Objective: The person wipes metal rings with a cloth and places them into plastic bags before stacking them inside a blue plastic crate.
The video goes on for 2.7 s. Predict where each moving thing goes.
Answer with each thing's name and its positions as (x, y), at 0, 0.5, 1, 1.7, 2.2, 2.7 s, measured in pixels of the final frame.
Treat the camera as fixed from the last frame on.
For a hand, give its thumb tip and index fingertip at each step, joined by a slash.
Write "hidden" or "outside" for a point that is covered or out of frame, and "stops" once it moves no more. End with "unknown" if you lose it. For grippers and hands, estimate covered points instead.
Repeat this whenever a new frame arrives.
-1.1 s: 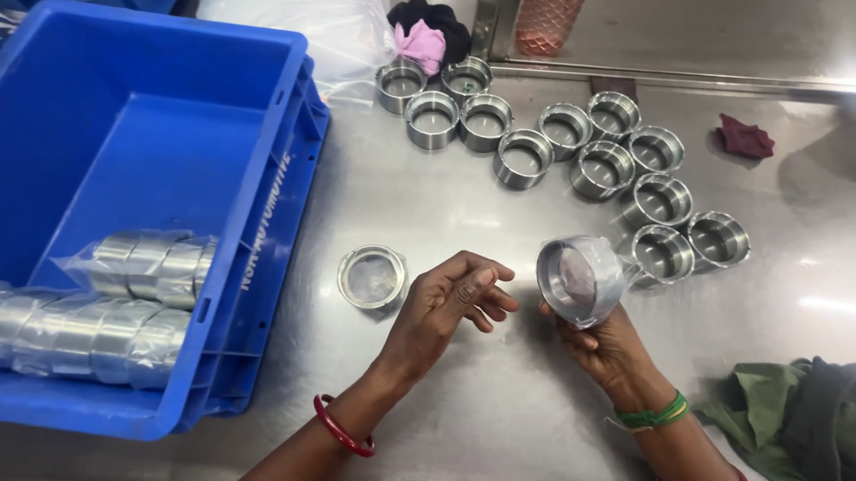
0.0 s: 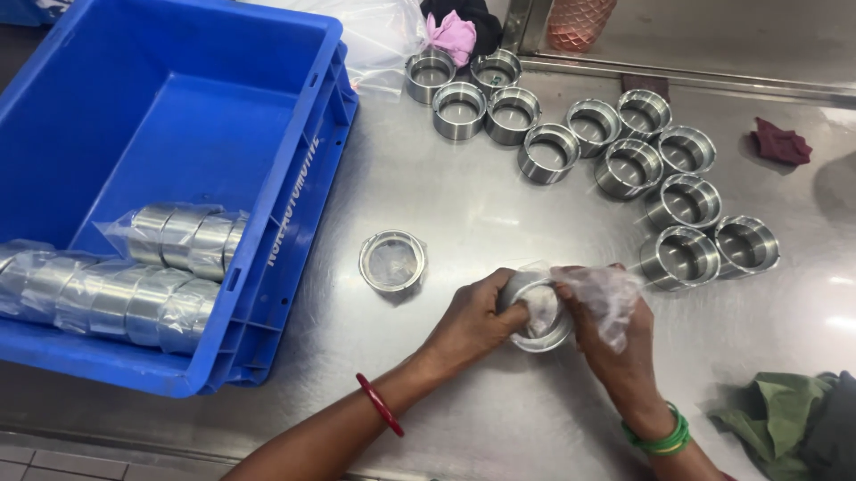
plastic-wrapped metal ring: (539, 313) (527, 297) (495, 308) (403, 225) (435, 346) (431, 333)
plastic-wrapped metal ring: (393, 263) (393, 263) (393, 263) (393, 263) (440, 369) (452, 336)
left hand: (531, 308)/(527, 288) (537, 293)/(507, 296) (501, 329)/(494, 300) (375, 291)/(340, 236) (438, 387)/(457, 326) (429, 357)/(438, 307)
right hand: (561, 291)/(562, 274) (523, 327)/(526, 284) (502, 293)/(513, 244) (392, 282)/(379, 182) (426, 405)/(418, 312) (564, 357)/(586, 302)

